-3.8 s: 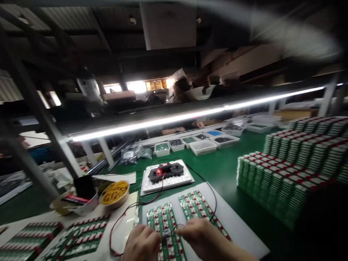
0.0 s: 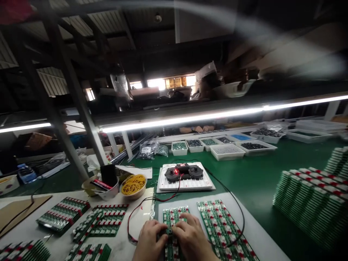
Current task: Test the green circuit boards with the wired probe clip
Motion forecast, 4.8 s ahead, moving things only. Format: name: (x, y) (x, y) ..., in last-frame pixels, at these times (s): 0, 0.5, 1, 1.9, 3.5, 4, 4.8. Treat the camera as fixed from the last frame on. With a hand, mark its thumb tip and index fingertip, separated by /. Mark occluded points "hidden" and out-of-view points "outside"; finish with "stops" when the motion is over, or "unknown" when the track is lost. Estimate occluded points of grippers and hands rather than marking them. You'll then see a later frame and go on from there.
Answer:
wired green probe clip: (169, 231) (170, 231) (168, 220) (168, 223) hidden hidden (167, 210)
left hand: (164, 235)/(168, 228) (164, 233)/(169, 228) (163, 224)/(168, 218) (164, 226)/(169, 221) unknown
right hand: (176, 233)/(171, 232) (178, 228)/(173, 234) (176, 220)/(171, 225) (174, 225)/(169, 225) (175, 223)/(174, 221) unknown

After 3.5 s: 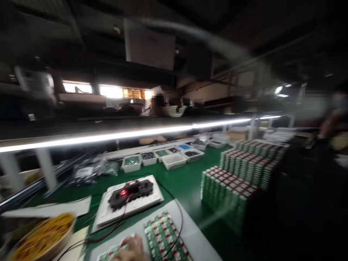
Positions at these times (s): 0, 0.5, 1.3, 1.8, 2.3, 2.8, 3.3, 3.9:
wired green probe clip: hidden hidden (104, 253) (106, 259) outside (105, 259) stops

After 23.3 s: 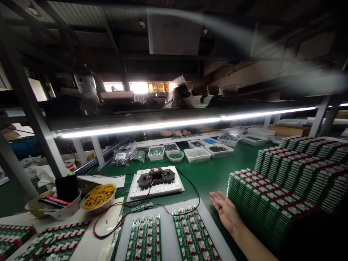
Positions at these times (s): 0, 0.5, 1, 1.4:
right hand: (214, 198)/(219, 193) (212, 197)/(218, 193) (209, 199)/(212, 193) (202, 218)/(197, 210)

